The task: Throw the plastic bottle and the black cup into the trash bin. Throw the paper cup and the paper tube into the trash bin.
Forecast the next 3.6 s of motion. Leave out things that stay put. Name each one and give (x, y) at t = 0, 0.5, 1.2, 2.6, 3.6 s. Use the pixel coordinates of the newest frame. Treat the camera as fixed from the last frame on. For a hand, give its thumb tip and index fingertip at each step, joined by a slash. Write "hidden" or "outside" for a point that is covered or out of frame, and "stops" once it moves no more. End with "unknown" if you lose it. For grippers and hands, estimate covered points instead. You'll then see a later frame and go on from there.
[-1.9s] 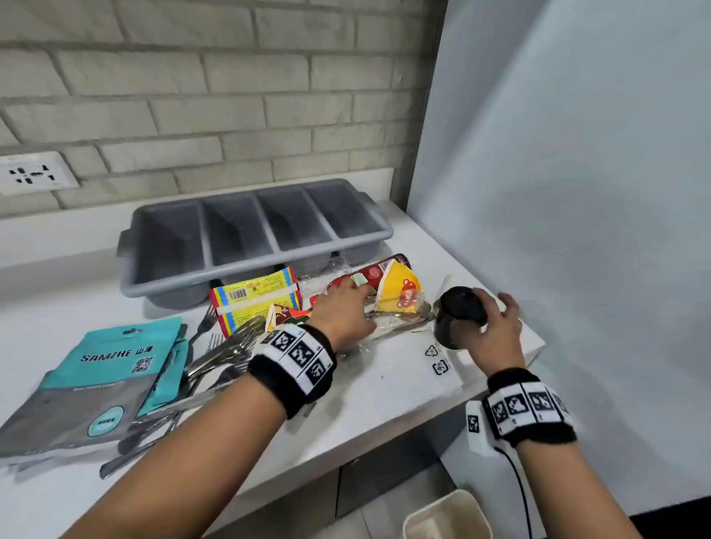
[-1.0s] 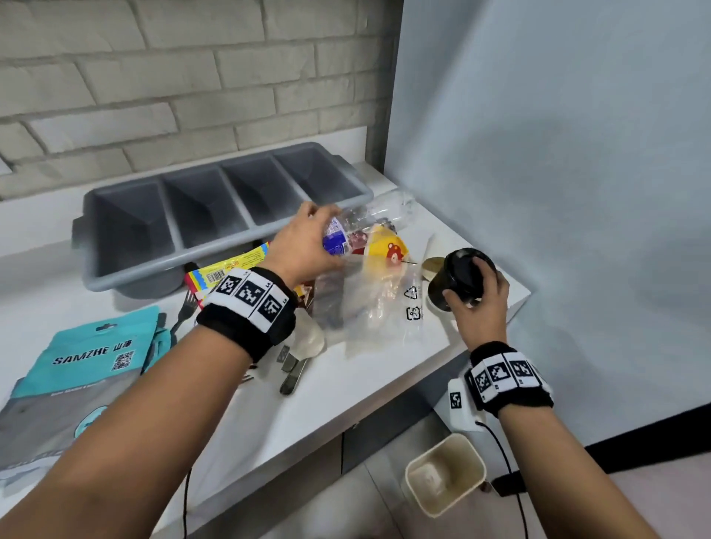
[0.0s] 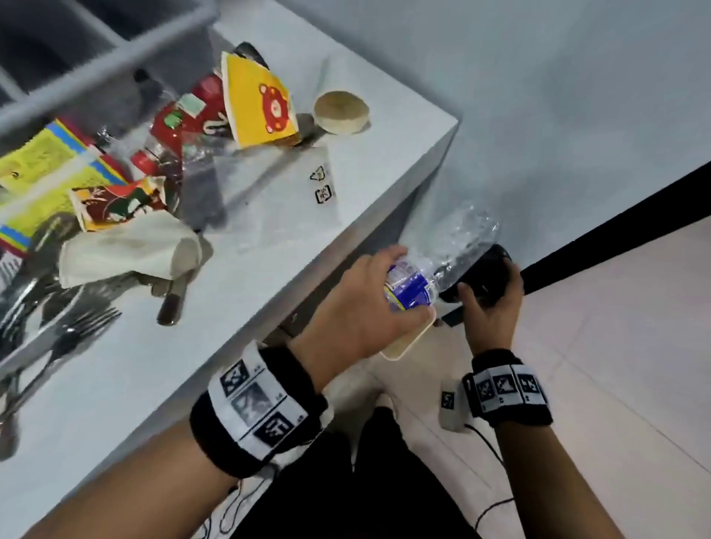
black lidded cup: (482, 278) (434, 320) (407, 323) stops
clear plastic bottle with blue label: (438, 259) (406, 312) (396, 322) (391, 333) (391, 333)
clear plastic bag with recycling marks: (278, 200) hidden hidden (304, 185) (335, 96)
white paper cup: (340, 100) hidden hidden (333, 93) (423, 110)
left hand: (433, 310)/(408, 256) (407, 332)/(386, 315) (399, 326)/(393, 317) (339, 212)/(263, 156) (319, 147)/(319, 108)
right hand: (459, 286)/(497, 265) (427, 323)/(448, 316) (417, 327)/(423, 321) (329, 102)/(334, 57) (421, 134)/(453, 113)

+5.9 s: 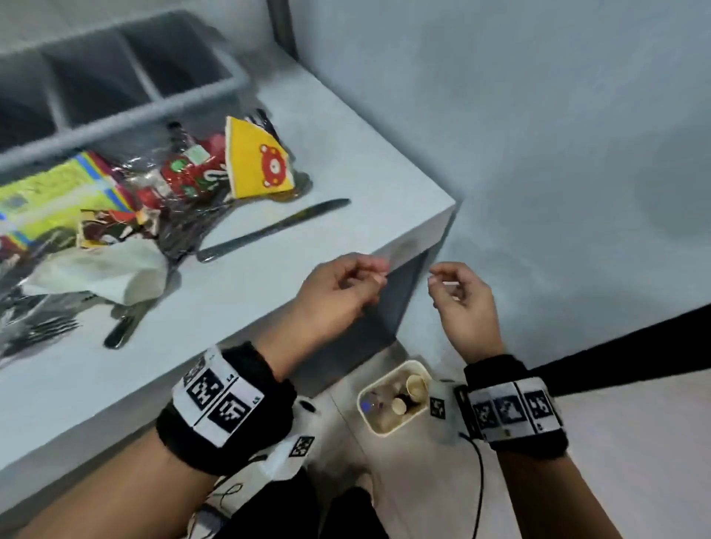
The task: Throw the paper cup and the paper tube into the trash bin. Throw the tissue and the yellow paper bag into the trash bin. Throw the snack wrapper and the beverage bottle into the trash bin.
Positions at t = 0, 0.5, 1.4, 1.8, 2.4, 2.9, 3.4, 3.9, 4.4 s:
crumpled white paper tissue: (102, 272) (17, 269) (62, 258) (140, 235) (372, 376) (383, 382) (395, 385) (391, 388) (385, 391)
yellow paper bag with red bear: (258, 160) (258, 160) (243, 163) (302, 209) (425, 386) (406, 412) (404, 401) (387, 414) (387, 414)
left hand: (378, 282)/(389, 276) (127, 250)/(107, 227) (61, 249)/(44, 242) (150, 230)/(153, 208) (364, 366)/(367, 359) (383, 381)/(381, 378) (395, 394)/(393, 386) (406, 368)/(409, 362) (383, 296)/(389, 292)
right hand: (432, 280)/(426, 272) (270, 176)/(265, 155) (257, 165)/(263, 161) (307, 220)/(312, 208) (425, 395)/(421, 396) (407, 416)/(400, 423) (407, 405)/(405, 413) (415, 384)/(411, 379) (406, 304)/(395, 296)

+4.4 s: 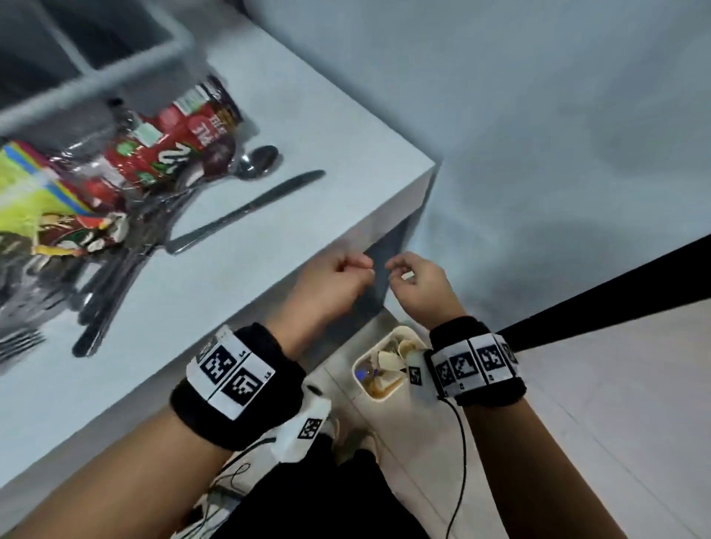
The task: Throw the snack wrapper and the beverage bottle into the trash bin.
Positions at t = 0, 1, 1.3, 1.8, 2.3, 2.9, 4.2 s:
yellow and orange snack wrappers: (39, 206) (39, 206) (34, 207) (22, 202) (34, 188) (290, 227) (390, 353)
red beverage bottle: (164, 144) (141, 149) (150, 148) (161, 149) (167, 128) (388, 185) (399, 370)
left hand: (373, 270)/(378, 265) (75, 235)/(49, 203) (69, 237)/(57, 215) (5, 195)/(3, 189) outside (249, 189)/(258, 186) (383, 352)/(387, 355)
right hand: (395, 275)/(383, 268) (180, 153)/(154, 103) (183, 167)/(148, 106) (187, 168)/(160, 114) (206, 148)/(182, 93) (377, 220)/(417, 198) (396, 366)/(403, 373)

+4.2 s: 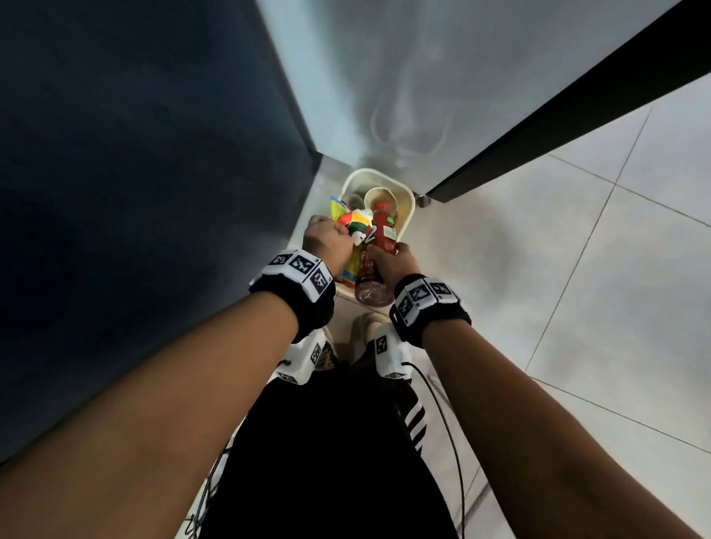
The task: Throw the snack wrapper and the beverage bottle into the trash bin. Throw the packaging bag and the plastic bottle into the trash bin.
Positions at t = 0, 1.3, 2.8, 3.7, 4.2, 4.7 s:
yellow and orange snack wrappers: (351, 231) (275, 350) (275, 350) (275, 350) (275, 350) hidden
red beverage bottle: (378, 247) (352, 273) stops

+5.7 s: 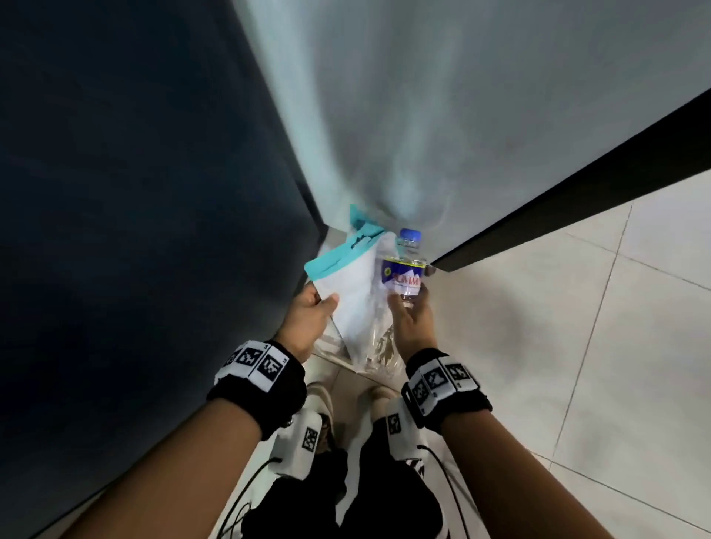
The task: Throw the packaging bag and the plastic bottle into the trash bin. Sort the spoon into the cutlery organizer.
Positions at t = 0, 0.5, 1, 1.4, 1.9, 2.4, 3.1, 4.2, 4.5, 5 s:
teal and grey packaging bag: (353, 287) (356, 291) (353, 293) (352, 302) (343, 308) stops
clear Summit bottle with blue cap: (400, 289) (371, 296) (377, 285) (374, 287) (370, 296) stops
left hand: (333, 300)/(337, 281) (338, 315)/(337, 317) (329, 314)/(325, 305) (334, 303)/(338, 291) unknown
right hand: (391, 293)/(409, 279) (360, 305)/(388, 298) (362, 294)/(394, 288) (376, 289)/(377, 280) unknown

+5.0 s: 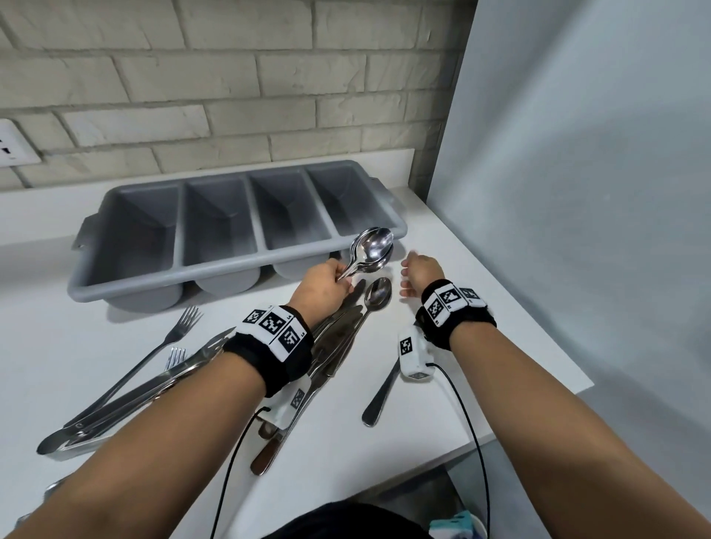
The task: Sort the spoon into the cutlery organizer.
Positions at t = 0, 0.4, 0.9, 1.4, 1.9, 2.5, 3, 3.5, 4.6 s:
bunch of metal spoons: (364, 256) (349, 265) (352, 257) (364, 270) (356, 269) (314, 293) (288, 309) (278, 319) (262, 316)
metal table knife: (384, 389) (384, 389) (384, 389) (384, 389) (384, 389) (373, 372) (338, 377) (263, 399) (275, 392)
left hand: (347, 277)/(349, 278) (335, 286)/(335, 285) (341, 284)/(349, 280) (357, 294)/(362, 297) (338, 290)/(341, 302) (295, 317)/(297, 331) (264, 336)/(268, 351) (252, 347)/(257, 361) (232, 347)/(242, 355)
right hand: (402, 259)/(398, 274) (383, 282)/(384, 281) (392, 258)/(389, 255) (376, 256)/(376, 247) (373, 250)/(371, 255) (386, 355)/(389, 350) (381, 335)/(376, 335) (283, 372)/(344, 358) (353, 333)/(351, 327)

